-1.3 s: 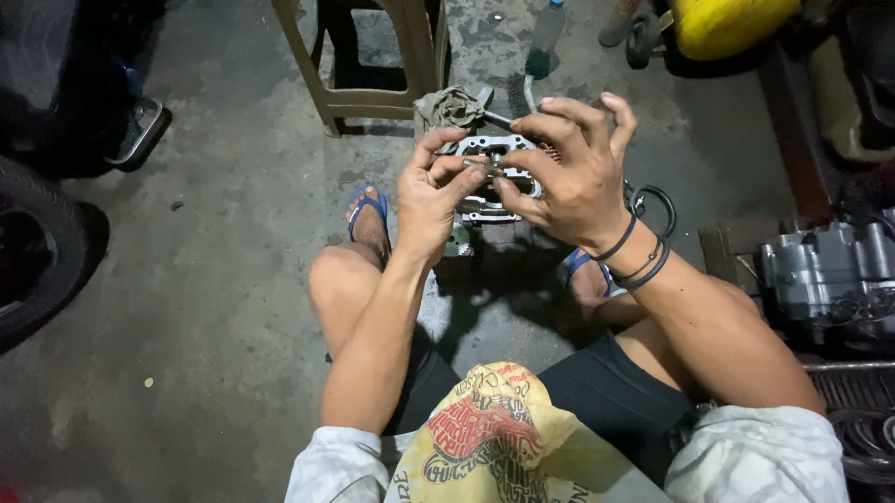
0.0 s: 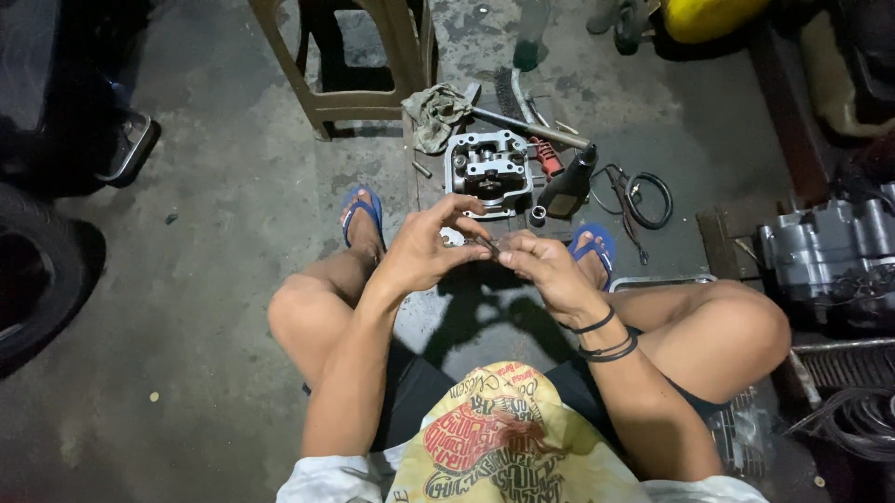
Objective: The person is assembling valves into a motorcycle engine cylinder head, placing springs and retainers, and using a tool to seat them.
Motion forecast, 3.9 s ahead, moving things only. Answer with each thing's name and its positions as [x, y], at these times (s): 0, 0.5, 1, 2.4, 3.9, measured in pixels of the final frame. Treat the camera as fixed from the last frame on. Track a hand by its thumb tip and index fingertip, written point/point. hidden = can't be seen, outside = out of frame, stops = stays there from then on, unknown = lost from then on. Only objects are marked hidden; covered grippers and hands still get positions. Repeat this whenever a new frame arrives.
small metal pin: [489, 246] [508, 204] [506, 187] [506, 195] [517, 192]
left hand: [487, 257]/[488, 212] [466, 213]/[462, 185] [472, 214]/[468, 184] [471, 210]/[464, 187] [464, 198]/[452, 163]
right hand: [499, 255]/[502, 264] [514, 221]/[524, 222] [510, 202]/[523, 205] [508, 197]/[513, 193] [513, 199]/[523, 182]

